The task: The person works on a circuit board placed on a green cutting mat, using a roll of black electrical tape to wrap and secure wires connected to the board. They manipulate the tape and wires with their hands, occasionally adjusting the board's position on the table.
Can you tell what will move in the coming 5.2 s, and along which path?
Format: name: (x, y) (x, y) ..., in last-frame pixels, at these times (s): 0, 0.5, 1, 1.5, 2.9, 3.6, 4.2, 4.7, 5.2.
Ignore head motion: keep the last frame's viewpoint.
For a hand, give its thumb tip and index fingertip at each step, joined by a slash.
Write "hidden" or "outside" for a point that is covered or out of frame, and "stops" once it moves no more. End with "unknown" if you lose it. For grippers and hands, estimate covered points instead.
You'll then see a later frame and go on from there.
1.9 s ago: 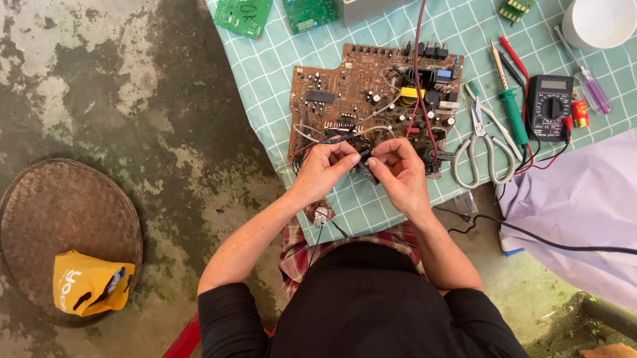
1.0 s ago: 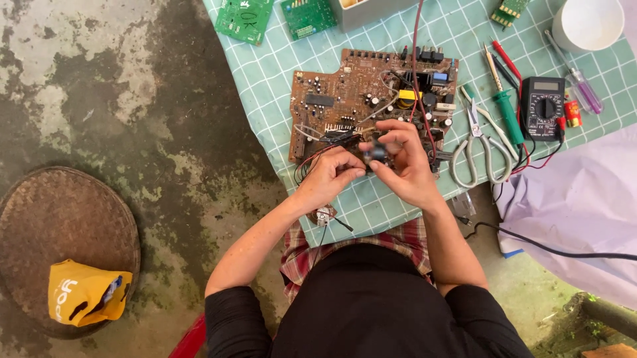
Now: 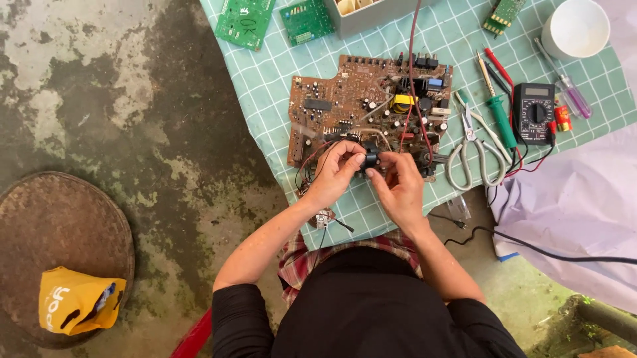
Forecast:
thin black and red wires: (341, 142) (340, 141) (340, 141) (341, 141) (342, 151) (342, 147) (347, 148) (355, 145) (351, 145)
left hand: (361, 155)/(363, 153) (362, 152)/(363, 147) (363, 156)/(363, 143) (362, 161)/(359, 141) (366, 172)/(366, 169) (373, 165)/(374, 156) (376, 158)/(381, 153) (381, 153)/(387, 149) (378, 152)/(383, 149)
right hand: (371, 168)/(382, 155) (364, 170)/(376, 158) (371, 171)/(377, 156) (375, 169)/(376, 155) (379, 170)/(394, 142) (375, 165)/(382, 145) (359, 187)/(347, 180) outside/(227, 340) outside/(219, 341)

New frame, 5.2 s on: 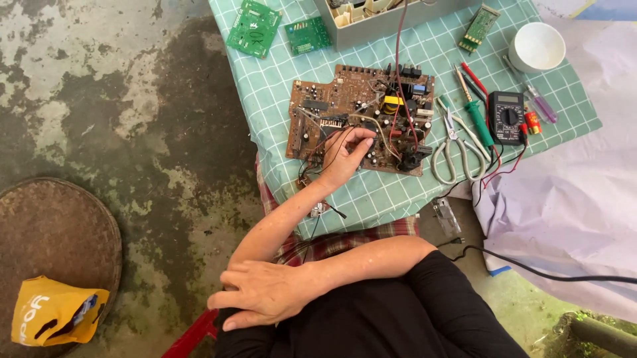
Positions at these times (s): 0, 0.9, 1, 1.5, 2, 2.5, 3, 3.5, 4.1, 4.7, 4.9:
roll of black electrical tape: (362, 145) (366, 148) (369, 148) (375, 154) (373, 158) (383, 158) (386, 165) (398, 170) (374, 153) stops
thin black and red wires: (345, 132) (342, 131) (343, 131) (347, 135) (345, 141) (348, 141) (346, 146) (345, 145) (341, 135) (350, 134) (346, 133)
left hand: (370, 138)/(374, 136) (369, 140)/(369, 135) (371, 141)/(371, 136) (376, 147)/(380, 141) (372, 147)/(371, 149) (378, 153)/(374, 150) (375, 157)/(375, 152) (372, 163)/(372, 165) (359, 150)/(357, 141) (367, 146)/(364, 147) (362, 148)/(361, 147)
right hand: (228, 327)/(215, 306) (346, 206)/(339, 194) (368, 182)/(366, 173) (372, 158)/(370, 156) (372, 165)/(374, 166) (382, 162)/(381, 165) (375, 165)/(380, 159) (389, 169)/(388, 161) (382, 157)/(377, 150) stops

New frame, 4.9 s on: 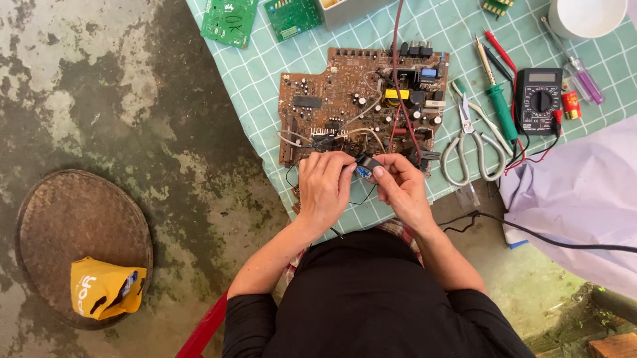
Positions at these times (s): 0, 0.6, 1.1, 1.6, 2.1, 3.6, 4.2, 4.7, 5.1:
roll of black electrical tape: (366, 167) (368, 174) (366, 158) (369, 151) (364, 150) (362, 174) (379, 184) (378, 166) (374, 177)
left hand: (354, 165)/(352, 163) (347, 161)/(354, 161) (351, 177)/(350, 157) (358, 173)/(354, 162) (359, 172)/(358, 165) (354, 156)/(350, 157) (359, 156)/(348, 160) (357, 187)/(353, 188) (332, 159)/(339, 144)
right hand: (377, 168)/(372, 163) (370, 191)/(374, 177) (378, 176)/(370, 153) (366, 170)/(366, 164) (361, 168)/(366, 167) (349, 179)/(358, 176) (363, 190)/(375, 196) (372, 179)/(368, 175) (365, 187)/(368, 184)

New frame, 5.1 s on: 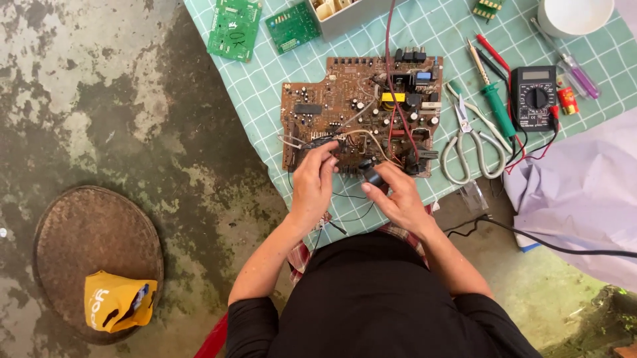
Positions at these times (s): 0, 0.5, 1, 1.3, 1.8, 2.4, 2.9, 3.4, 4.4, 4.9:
roll of black electrical tape: (372, 176) (372, 171) (365, 172) (367, 173) (362, 169) (367, 173) (364, 168) (365, 167) (360, 167) (359, 171)
left hand: (330, 160)/(336, 145) (352, 155)/(346, 150) (357, 161)/(346, 158) (356, 170)/(353, 160) (330, 172)/(341, 160) (331, 172)/(350, 172) (347, 166)/(348, 170) (336, 163)/(342, 157) (343, 162)/(341, 150) (343, 160)/(346, 157)
right hand: (364, 185)/(367, 183) (365, 178)/(372, 181) (360, 178)/(372, 181) (359, 176)/(370, 180) (354, 175)/(369, 180) (360, 179)/(370, 181) (359, 176)/(367, 181) (360, 173)/(368, 178) (353, 172)/(362, 178) (360, 185)/(363, 182)

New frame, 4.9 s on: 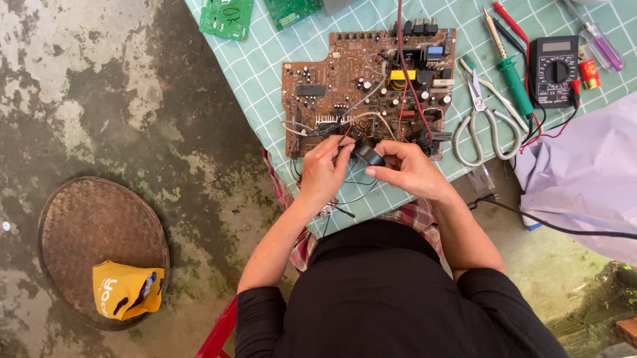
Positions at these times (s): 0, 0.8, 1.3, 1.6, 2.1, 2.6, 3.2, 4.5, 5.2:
roll of black electrical tape: (368, 156) (366, 136) (368, 137) (368, 145) (367, 139) (367, 145) (373, 151) (379, 155) (374, 148)
left hand: (350, 145)/(354, 142) (359, 155)/(358, 157) (365, 150)/(363, 145) (361, 147)/(366, 140) (356, 137)/(357, 133) (360, 135)/(362, 131) (364, 139)/(362, 135) (345, 156)/(359, 147) (336, 136)/(345, 127)
right hand: (369, 171)/(372, 168) (368, 160)/(370, 147) (370, 148)/(370, 147) (368, 149)/(371, 147) (362, 146)/(377, 133) (360, 149)/(373, 144) (361, 154)/(370, 135) (375, 165)/(378, 152) (363, 149)/(366, 136)

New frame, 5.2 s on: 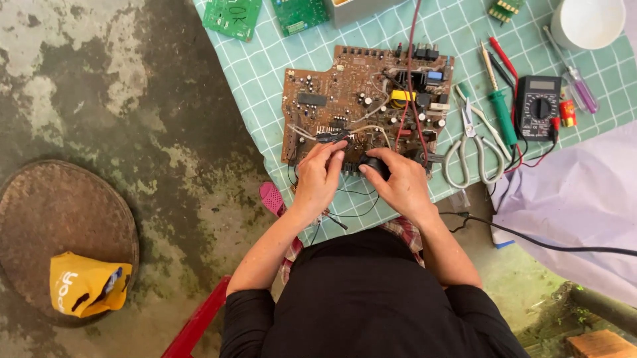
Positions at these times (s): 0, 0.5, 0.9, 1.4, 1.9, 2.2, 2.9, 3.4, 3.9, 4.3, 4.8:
left hand: (338, 151)/(347, 143) (350, 155)/(352, 153) (348, 151)/(352, 144) (356, 149)/(358, 151) (357, 155)/(359, 151) (357, 157)/(360, 155) (362, 157)/(364, 158) stops
right hand: (363, 166)/(367, 153) (356, 160)/(362, 147) (357, 159)/(362, 143) (357, 158)/(358, 143) (356, 160)/(358, 142) (359, 165)/(363, 145) (367, 173)/(374, 146) (376, 169)/(380, 143) (371, 175)/(374, 161) (373, 170)/(374, 154) (370, 172)/(373, 155)

